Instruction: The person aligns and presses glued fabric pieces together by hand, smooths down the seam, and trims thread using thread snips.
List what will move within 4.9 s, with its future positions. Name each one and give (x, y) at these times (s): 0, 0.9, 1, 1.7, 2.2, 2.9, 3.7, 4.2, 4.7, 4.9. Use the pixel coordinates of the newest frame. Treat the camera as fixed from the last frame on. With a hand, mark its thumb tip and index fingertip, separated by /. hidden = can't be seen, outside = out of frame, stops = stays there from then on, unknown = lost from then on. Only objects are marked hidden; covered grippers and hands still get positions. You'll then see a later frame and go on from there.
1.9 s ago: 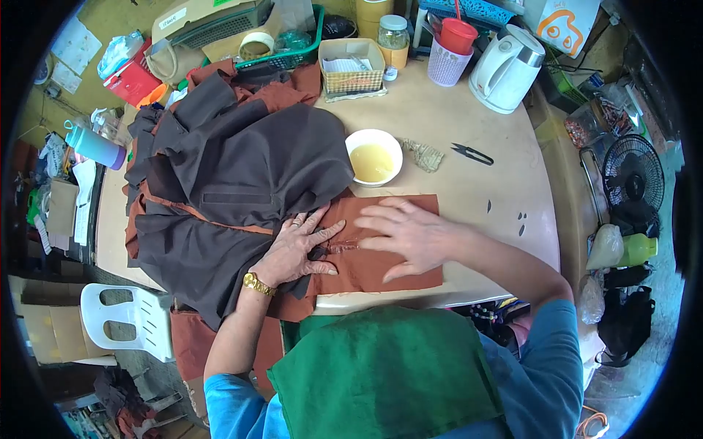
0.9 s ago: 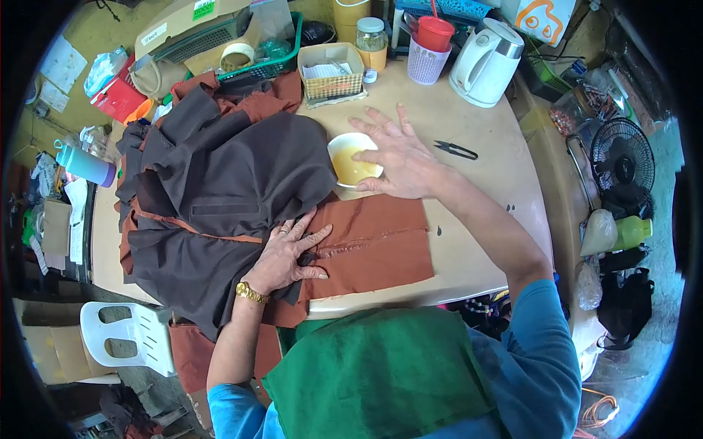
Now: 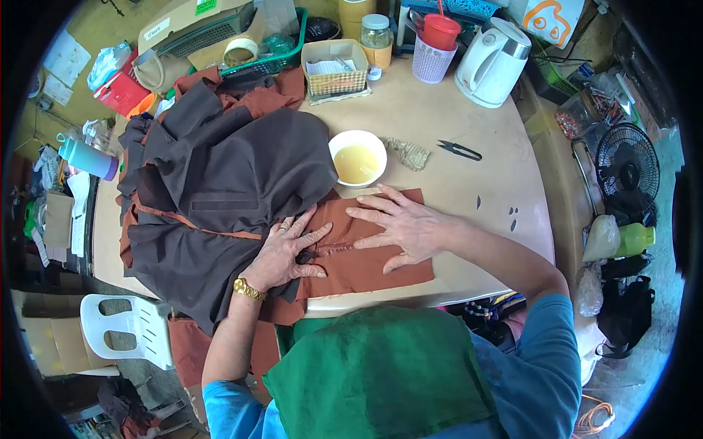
right hand: (385, 272)/(354, 248) (421, 265)/(403, 238) (432, 262)/(415, 234) (405, 271)/(384, 242) (442, 266)/(429, 238) (388, 279)/(364, 248) (443, 255)/(438, 235) (405, 272)/(384, 242) (439, 268)/(428, 242) (428, 269)/(415, 242)

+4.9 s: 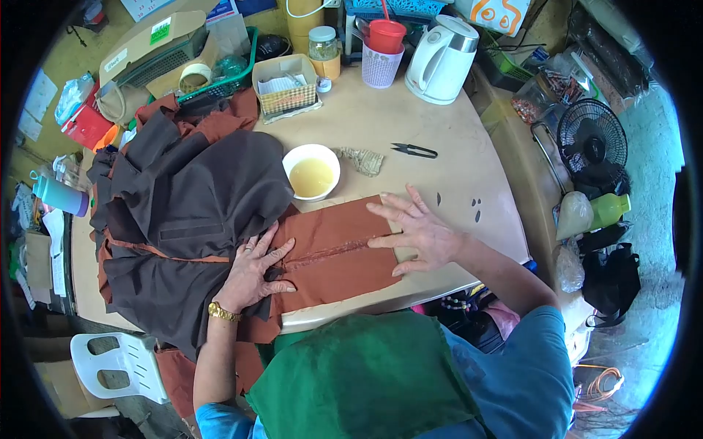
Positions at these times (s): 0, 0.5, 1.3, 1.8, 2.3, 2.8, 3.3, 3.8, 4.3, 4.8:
right hand: (394, 271)/(378, 246) (382, 279)/(363, 247) (311, 205)/(316, 168) (383, 276)/(366, 247) (360, 282)/(336, 259) (408, 263)/(392, 236) (319, 296)/(294, 263) (419, 242)/(410, 211) (360, 199)/(363, 150) (384, 258)/(368, 198)

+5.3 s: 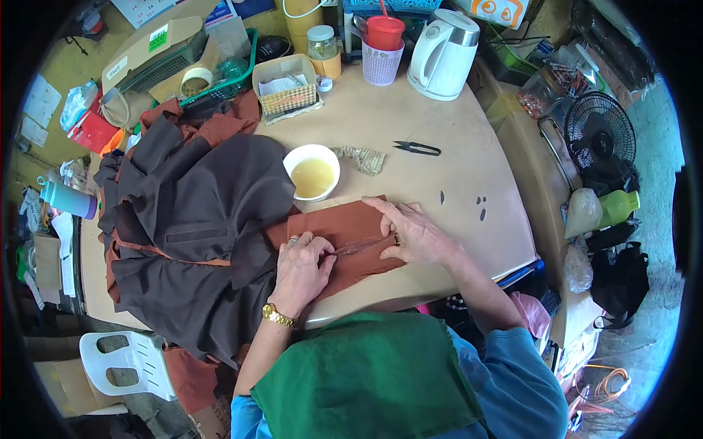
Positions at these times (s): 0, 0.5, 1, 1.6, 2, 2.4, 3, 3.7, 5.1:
left hand: (329, 259)/(326, 251) (340, 253)/(347, 245) (337, 259)/(351, 246) (336, 252)/(347, 231) (329, 261)/(332, 242) (342, 259)/(345, 249) (347, 255)/(358, 246) (359, 250)/(372, 242) (360, 249)/(368, 243)
right hand: (387, 258)/(366, 199) (386, 232)/(370, 190) (382, 226)/(369, 186) (381, 225)/(366, 192) (382, 244)/(363, 208) (372, 251)/(348, 218) (393, 225)/(371, 193) (391, 220)/(384, 180) (398, 240)/(381, 213)

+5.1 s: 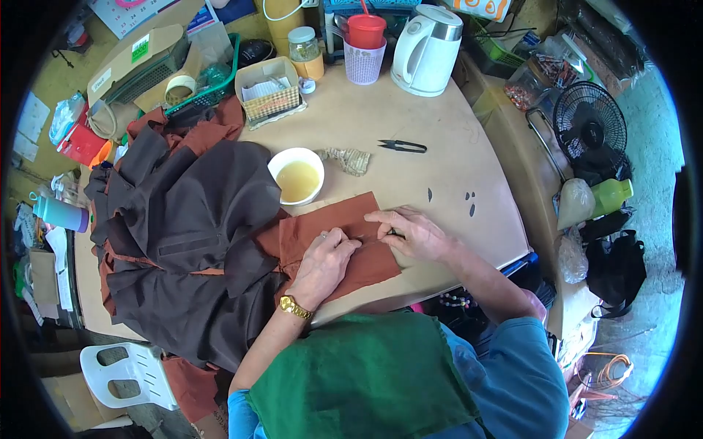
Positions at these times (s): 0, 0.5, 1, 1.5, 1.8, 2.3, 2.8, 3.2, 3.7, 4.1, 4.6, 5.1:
left hand: (348, 251)/(356, 244) (345, 256)/(365, 241) (348, 255)/(364, 238) (339, 254)/(349, 236) (312, 266)/(310, 247) (312, 269)/(313, 258) (304, 270)/(312, 262) (304, 271)/(312, 260) (288, 275)/(294, 264) (284, 279)/(289, 268) (284, 280)/(287, 270) (277, 285)/(281, 274)
right hand: (386, 240)/(367, 214) (389, 237)/(369, 214) (396, 220)/(402, 179) (369, 221)/(371, 196) (369, 228)/(370, 197) (361, 238)/(368, 197) (344, 245)/(363, 198) (337, 248)/(345, 206) (329, 246)/(335, 209) (320, 253)/(325, 218) (304, 264)/(306, 231) (300, 265)/(306, 234)

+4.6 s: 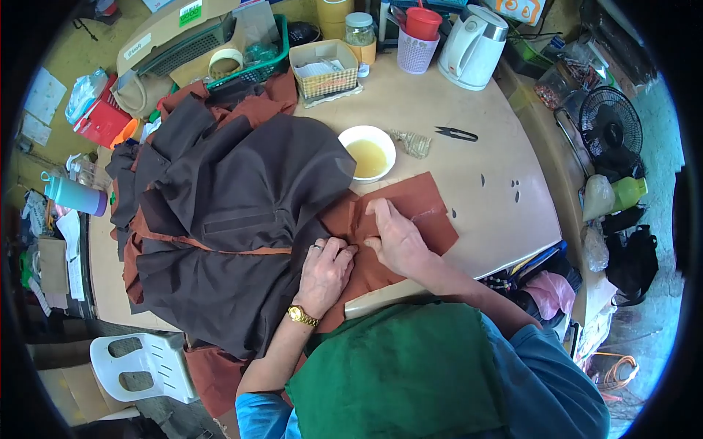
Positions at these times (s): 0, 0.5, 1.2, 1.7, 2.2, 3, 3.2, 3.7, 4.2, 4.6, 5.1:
left hand: (350, 259)/(353, 248) (342, 264)/(348, 252) (334, 279)/(330, 254) (337, 265)/(352, 254) (354, 283)/(367, 263) (349, 283)/(365, 264) (347, 281)/(365, 265) (405, 255)/(408, 229) (423, 254)/(424, 224) stops
right hand: (368, 242)/(374, 209) (364, 244)/(373, 212) (352, 251)/(370, 211) (372, 239)/(391, 204) (368, 246)/(385, 211) (415, 224)/(434, 193) (425, 218)/(441, 190) (443, 212)/(454, 192) (447, 219)/(454, 202) (449, 224)/(439, 215) (435, 215)/(440, 182)

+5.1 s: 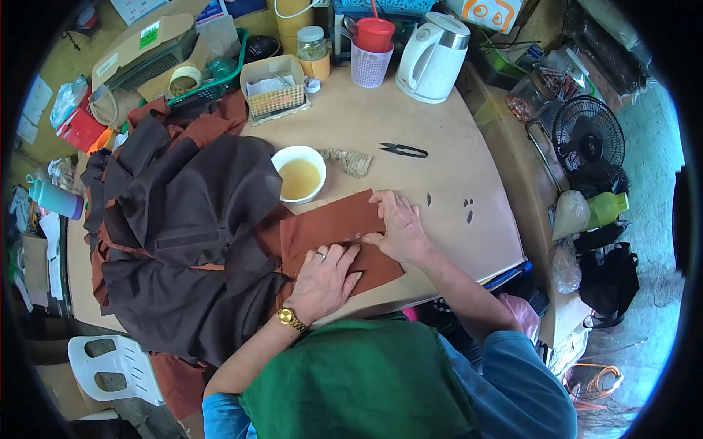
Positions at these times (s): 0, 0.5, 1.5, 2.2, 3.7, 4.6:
dark brown garment with rust-orange panel: (232, 247) (232, 248) (223, 247) (208, 255) (223, 255) (233, 250)
left hand: (359, 277)/(358, 247) (355, 278)/(356, 250) (349, 264)/(320, 210) (331, 264)/(320, 245) (360, 252)/(354, 243) (367, 283)/(362, 243)
right hand: (371, 236)/(377, 202) (373, 234)/(379, 203) (374, 229)/(385, 203) (348, 257)/(374, 216) (378, 246)/(370, 222) (390, 254)/(373, 238)

